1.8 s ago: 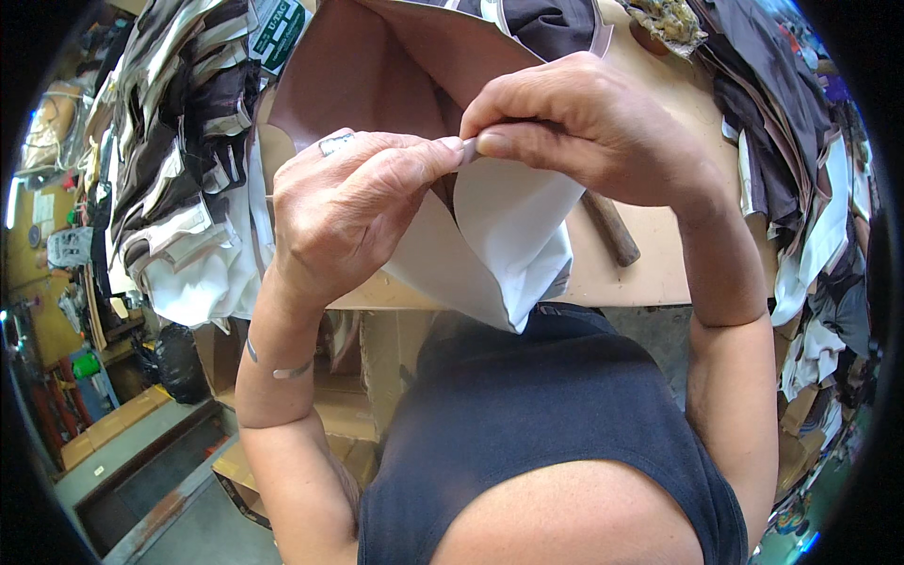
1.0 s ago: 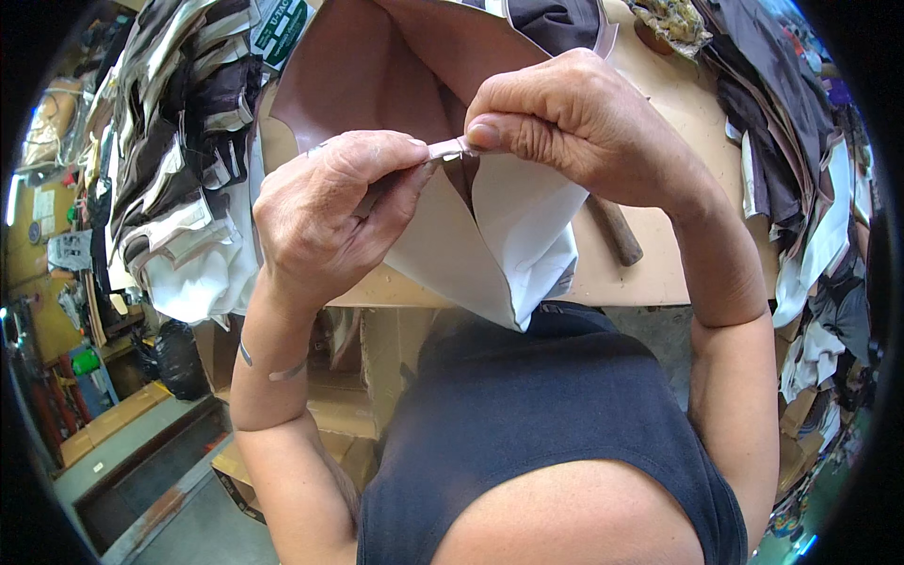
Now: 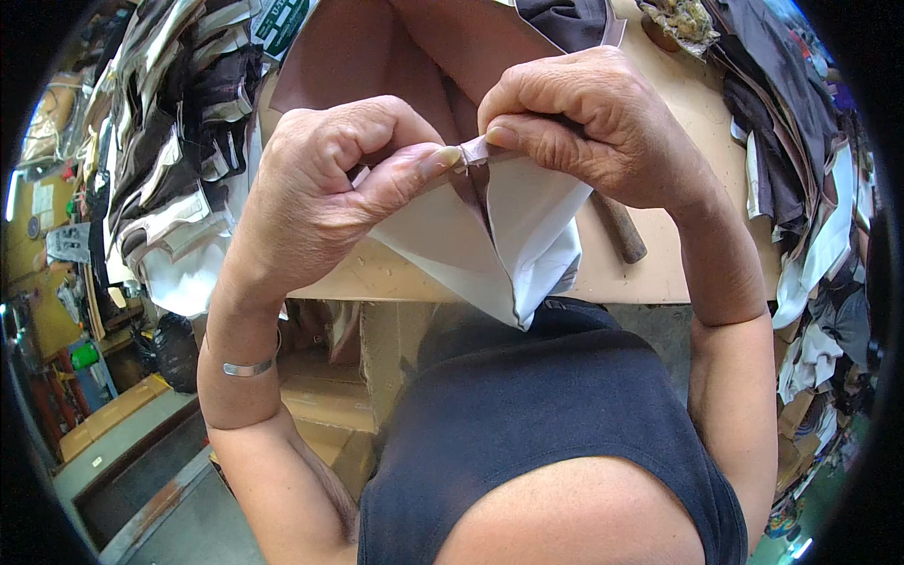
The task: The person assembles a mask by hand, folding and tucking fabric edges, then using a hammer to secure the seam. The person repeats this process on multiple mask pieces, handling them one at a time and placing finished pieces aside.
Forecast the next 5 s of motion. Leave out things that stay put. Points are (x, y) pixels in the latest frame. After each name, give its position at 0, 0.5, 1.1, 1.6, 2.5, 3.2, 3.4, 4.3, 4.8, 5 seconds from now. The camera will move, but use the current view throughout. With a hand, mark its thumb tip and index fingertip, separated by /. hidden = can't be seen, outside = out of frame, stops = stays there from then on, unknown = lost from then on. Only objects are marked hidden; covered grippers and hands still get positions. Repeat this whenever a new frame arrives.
white and pink leather piece: (455, 181) (459, 182) (456, 186) (443, 131) (365, 72) (383, 66) (374, 69) (381, 62) (359, 46) (324, 73)
wooden-handled hammer: (619, 229) (619, 229) (619, 229) (619, 229) (619, 229) (544, 158) (532, 156) (537, 164) (593, 193) (593, 193)
left hand: (442, 161)/(429, 161) (446, 161)/(439, 158) (439, 167)/(429, 160) (440, 185)/(425, 181) (479, 125)/(556, 56) (428, 110)/(427, 55) (428, 114)/(421, 51) (427, 114)/(423, 46) (382, 140)/(409, 47) (299, 159)/(287, 105)
right hand: (494, 142)/(497, 133) (482, 149)/(490, 140) (465, 162)/(477, 151) (493, 193)/(519, 178) (484, 217)/(463, 200) (548, 167)/(523, 128) (538, 158)/(502, 130) (535, 167)/(505, 138) (501, 65)/outside (435, 15)/outside

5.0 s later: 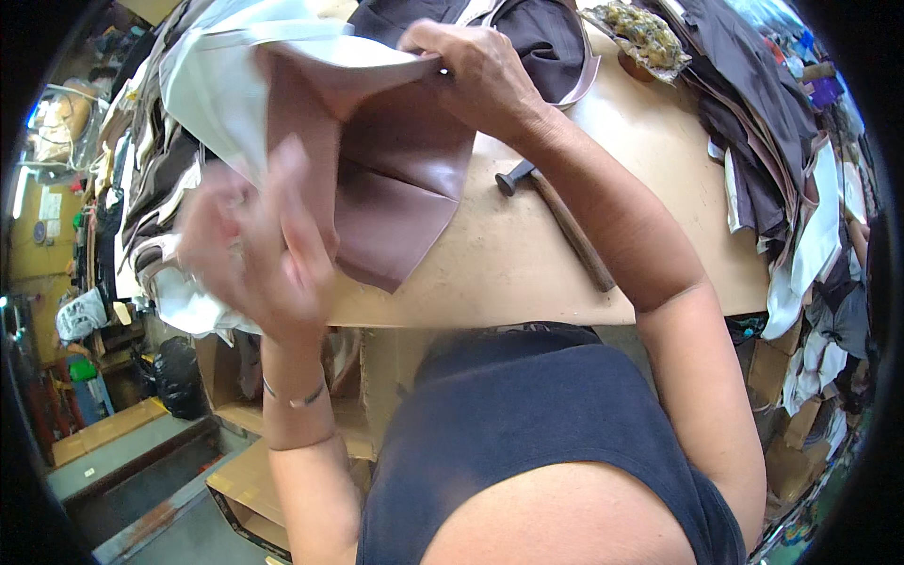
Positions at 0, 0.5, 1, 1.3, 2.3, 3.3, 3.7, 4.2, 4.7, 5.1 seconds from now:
white and pink leather piece: (332, 120) (182, 181) (404, 267) (366, 211) (465, 233) (493, 252) (490, 273) (496, 292) (498, 282) (499, 283)
left hand: (313, 191)/(305, 148) (90, 256)/(82, 231) (308, 157)/(345, 56) (239, 107)/(250, 31) (195, 21)/outside (457, 154)/(466, 99) (469, 179)/(487, 149) (512, 244)/(488, 191) (499, 236)/(480, 183) (502, 245)/(478, 193)
right hand: (422, 70)/(410, 49) (292, 307)/(255, 275) outside outside outside (571, 121)/(522, 120) (562, 188)/(535, 144) (551, 200)/(518, 179) (540, 180)/(514, 164) (523, 185)/(501, 174)

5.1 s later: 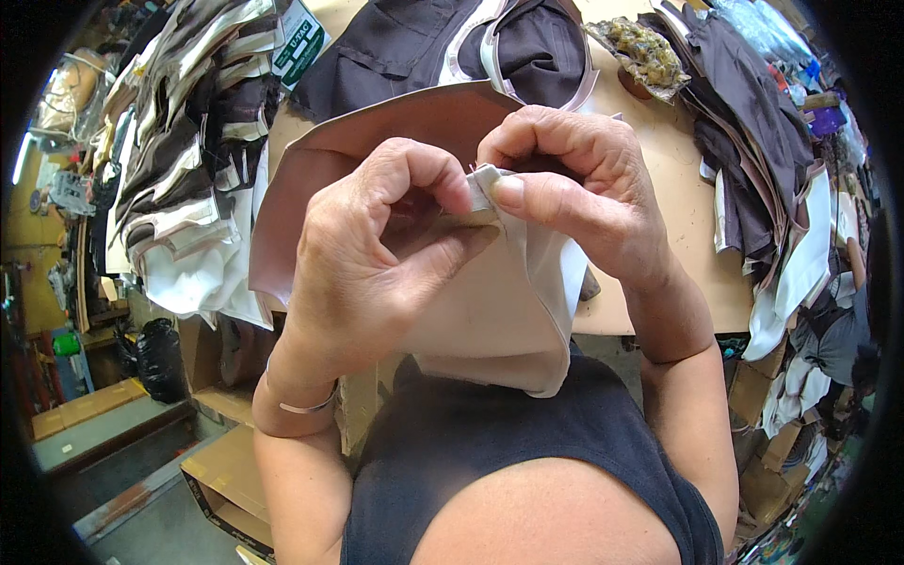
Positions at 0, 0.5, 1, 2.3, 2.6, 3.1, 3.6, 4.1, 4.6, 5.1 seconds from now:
white and pink leather piece: (473, 275) (476, 271) (469, 278) (465, 259) (469, 261) (470, 264) (470, 259) (466, 259) (450, 263) (460, 267)
left hand: (480, 240)/(460, 188) (465, 236)/(443, 182) (464, 242)/(443, 212) (428, 204)/(439, 171) (429, 203)/(444, 168) (428, 203)/(445, 169) (420, 205)/(445, 172) (424, 196)/(433, 168) (400, 209)/(415, 183) (444, 230)/(424, 175)
right hand: (503, 182)/(484, 172) (493, 179)/(479, 168) (490, 192)/(473, 185) (484, 200)/(449, 167) (489, 198)/(447, 170) (485, 201)/(448, 172) (485, 198)/(447, 169) (489, 195)/(451, 167) (488, 210)/(455, 164) (486, 218)/(454, 157)

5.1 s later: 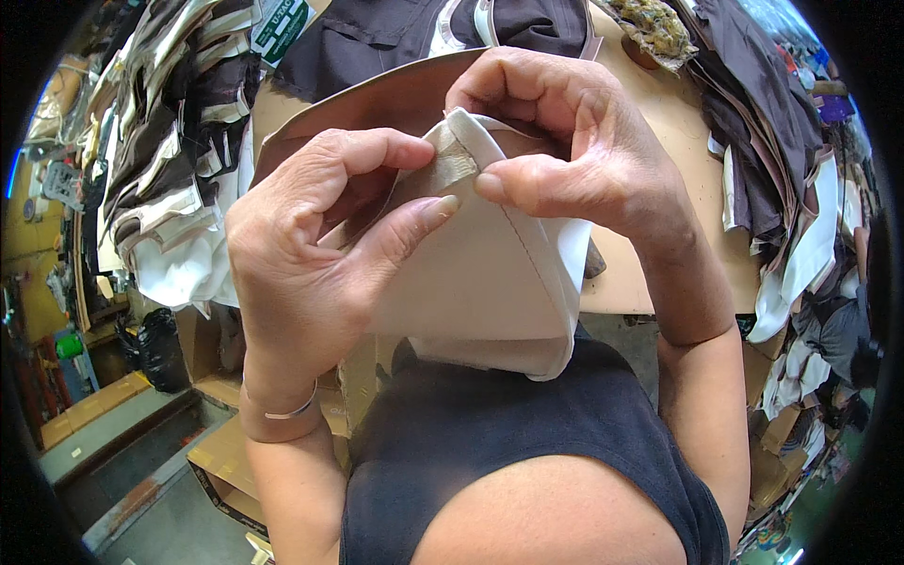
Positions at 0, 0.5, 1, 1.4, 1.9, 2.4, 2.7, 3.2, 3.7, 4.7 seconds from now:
white and pink leather piece: (455, 251) (466, 250) (464, 248) (466, 250) (469, 248) (462, 249) (465, 247) (469, 252) (458, 238) (438, 245)
left hand: (436, 208)/(411, 146) (419, 190)/(412, 141) (411, 186)/(416, 155) (424, 192)/(418, 158) (437, 204)/(431, 163) (428, 215)/(423, 170) (428, 207)/(430, 165) (437, 222)/(440, 198) (409, 192)/(424, 172) (401, 171)/(374, 105)
right hand: (485, 195)/(445, 123) (479, 190)/(442, 120) (475, 183)/(440, 129) (480, 184)/(443, 133) (483, 143)/(462, 145) (461, 159)/(455, 166) (464, 141)/(452, 159) (451, 159)/(451, 165) (537, 163)/(454, 135) (499, 185)/(457, 142)

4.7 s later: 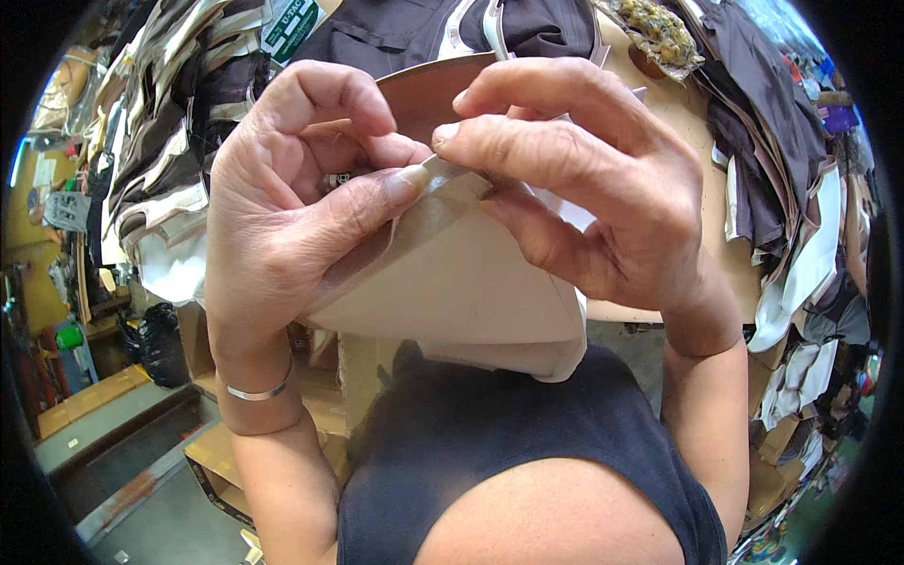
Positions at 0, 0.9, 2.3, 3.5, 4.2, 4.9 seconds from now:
white and pink leather piece: (445, 251) (451, 268) (464, 255) (476, 288) (436, 256) (424, 251)
left hand: (410, 178)/(386, 111) (446, 208)/(427, 154) (441, 222)/(406, 144) (461, 267)/(423, 204) (415, 158)/(414, 117) (438, 194)/(453, 157)
right hand: (507, 194)/(467, 151) (517, 227)/(513, 207) (530, 174)/(491, 98) (545, 184)/(486, 95) (546, 95)/outside (558, 167)/(486, 79)

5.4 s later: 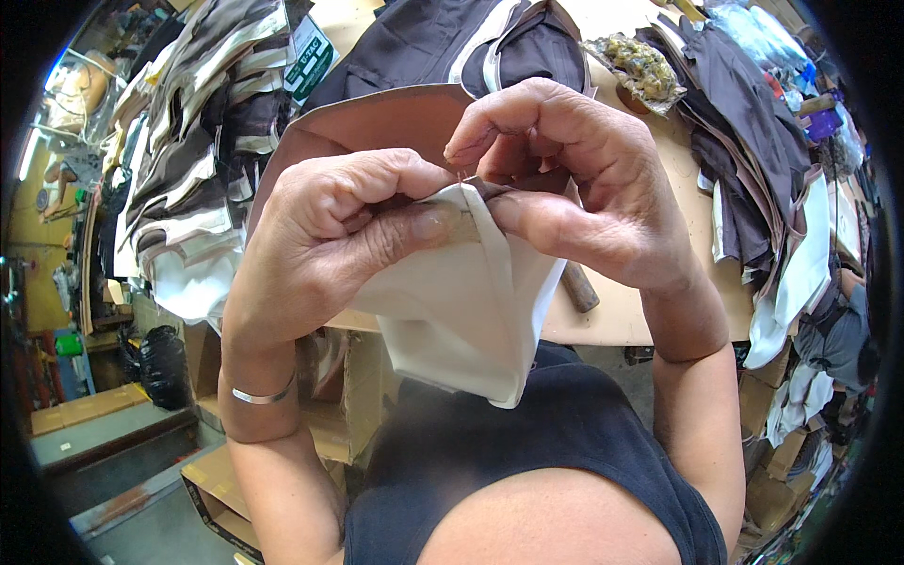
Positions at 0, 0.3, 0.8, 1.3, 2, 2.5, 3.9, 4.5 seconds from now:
white and pink leather piece: (452, 266) (457, 277) (450, 298) (447, 285) (444, 282) (453, 274) (443, 267) (457, 267)
left hand: (448, 227)/(457, 207) (453, 225)/(446, 199) (475, 269)/(458, 209) (479, 247)/(461, 220) (485, 221)/(468, 218) (461, 220)/(457, 189) (436, 222)/(426, 230) (453, 246)/(448, 233)
right hand: (512, 220)/(461, 152) (509, 229)/(463, 163) (496, 220)/(450, 150) (518, 194)/(458, 132) (518, 198)/(467, 136) (507, 163)/(477, 152) (493, 223)/(501, 208) (480, 234)/(499, 225)

